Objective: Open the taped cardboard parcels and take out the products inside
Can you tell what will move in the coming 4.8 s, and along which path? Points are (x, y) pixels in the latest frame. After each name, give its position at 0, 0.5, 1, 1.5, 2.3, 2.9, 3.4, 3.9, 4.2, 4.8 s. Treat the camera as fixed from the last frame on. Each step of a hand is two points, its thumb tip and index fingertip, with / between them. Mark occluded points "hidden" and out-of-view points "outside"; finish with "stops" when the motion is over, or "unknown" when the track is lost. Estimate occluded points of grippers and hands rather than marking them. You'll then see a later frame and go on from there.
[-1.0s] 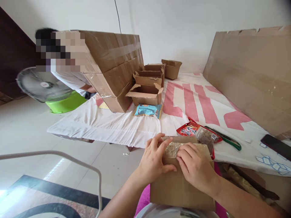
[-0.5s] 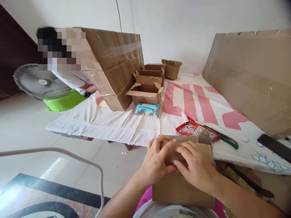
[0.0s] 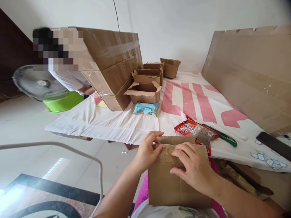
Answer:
open brown cardboard box: (179, 173) (180, 174) (178, 175) (177, 175) (177, 175) (176, 172) (156, 140) (163, 135) (160, 148) (168, 172)
strip of clear packing tape: (169, 153) (168, 154) (168, 155) (169, 155) (170, 156) (197, 132) (202, 136) (197, 133) (192, 131) (207, 164)
left hand: (163, 145)/(164, 135) (166, 146)/(169, 146) (165, 146)/(168, 146) (164, 146)/(168, 146) (164, 149)/(169, 150) (159, 148)/(161, 148) (132, 144)/(129, 137) (153, 159)/(152, 156) (157, 154)/(154, 148) (161, 169)/(162, 180)
right hand: (173, 164)/(173, 158) (171, 167)/(170, 163) (175, 163)/(174, 161) (177, 162)/(175, 165) (179, 152)/(174, 155) (209, 135)/(200, 132) (212, 136)/(207, 137) unknown

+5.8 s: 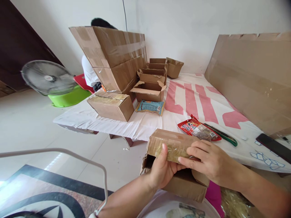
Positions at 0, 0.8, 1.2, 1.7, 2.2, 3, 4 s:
open brown cardboard box: (176, 162) (175, 164) (177, 164) (174, 166) (177, 166) (145, 114) (142, 117)
strip of clear packing tape: hidden hidden hidden hidden (201, 132) (191, 156) (189, 167)
left hand: (165, 142)/(186, 144) (163, 146)/(186, 149) (164, 147)/(183, 147) (163, 150)/(180, 145) (161, 152)/(173, 143) (156, 108)/(157, 105) (188, 165)/(188, 163)
right hand: (191, 161)/(179, 159) (178, 154)/(180, 160) (185, 137)/(185, 141) (177, 158)/(176, 152) (207, 127)/(205, 123) (191, 149)/(191, 153) (196, 175)/(190, 163)

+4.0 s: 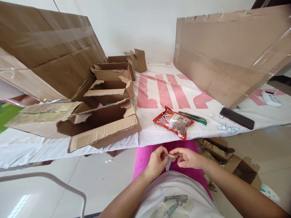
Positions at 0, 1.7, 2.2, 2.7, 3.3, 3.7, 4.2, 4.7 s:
red snack bag: (173, 122) (173, 122) (173, 122) (173, 122) (169, 120) (174, 99) (168, 113) (146, 122)
left hand: (169, 158)/(169, 156) (167, 164)/(170, 161) (167, 165)/(170, 161) (167, 165)/(170, 161) (170, 157)/(171, 155) (160, 102)/(155, 98) (164, 120)/(156, 113) (114, 141)/(84, 142)
right hand: (177, 166)/(170, 156) (215, 166)/(215, 166) (211, 167)/(212, 166) (210, 162)/(208, 157) (179, 133)/(177, 121) (184, 97)/(179, 100) (175, 111)/(170, 109) (155, 117)/(150, 116)

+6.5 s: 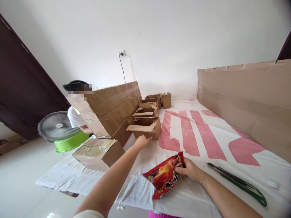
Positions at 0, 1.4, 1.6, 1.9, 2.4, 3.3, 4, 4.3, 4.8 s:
open brown cardboard box: (145, 128) (139, 124) stops
taped cardboard parcel: (99, 154) (99, 154) (99, 154) (99, 154) (118, 164) (177, 178) (176, 183) (176, 178) (176, 178)
red snack bag: (165, 176) (137, 137) stops
green utility knife: (239, 183) (239, 183) (239, 183) (239, 183) (239, 183) (222, 165) (165, 168) (200, 171) (220, 181)
left hand: (152, 136)/(148, 134) (156, 141)/(159, 134) (154, 144)/(156, 136) (99, 131)/(97, 129) (101, 163)/(95, 168) (152, 189)/(148, 177) stops
right hand: (176, 169)/(171, 163) (178, 163)/(179, 162) (178, 163)/(179, 162) (178, 165)/(178, 164) (178, 164)/(177, 163) (218, 162)/(220, 155) (161, 167)/(155, 162) (190, 168)/(182, 168) (206, 172)/(198, 173)

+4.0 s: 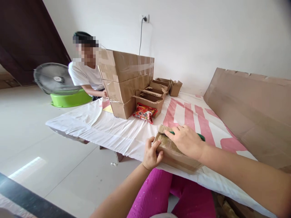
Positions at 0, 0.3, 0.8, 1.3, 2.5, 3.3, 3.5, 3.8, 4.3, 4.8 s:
green utility knife: (186, 134) (215, 142) (229, 150) (245, 158) hidden hidden hidden hidden hidden hidden
left hand: (161, 150)/(161, 141) (161, 150)/(161, 141) (161, 150)/(161, 141) (161, 149)/(161, 141) (160, 150)/(162, 142) (169, 142)/(166, 140) (183, 150)/(181, 146) (188, 153)/(187, 139) (187, 154)/(188, 143) (186, 154)/(187, 143)
right hand: (174, 136)/(168, 133) (198, 142)/(190, 142) (212, 147)/(202, 147) (240, 154)/(224, 154) (208, 154)/(207, 156) (208, 152)/(210, 157) (211, 152)/(212, 158) (211, 148)/(208, 146) (208, 157)/(209, 152) (220, 154)/(212, 153)

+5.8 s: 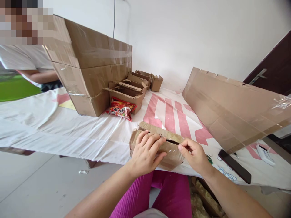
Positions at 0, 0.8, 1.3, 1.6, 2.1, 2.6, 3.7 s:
left hand: (165, 152)/(166, 140) (149, 161)/(154, 162) (149, 163)/(154, 162) (148, 163)/(153, 163) (146, 164)/(152, 164) (131, 157)/(132, 150) (132, 152)/(137, 136)
right hand: (179, 145)/(181, 151) (183, 142)/(181, 138) (182, 141)/(179, 139) (182, 141)/(178, 138) (179, 141)/(175, 134) (176, 143)/(174, 133) (172, 139)/(172, 131)

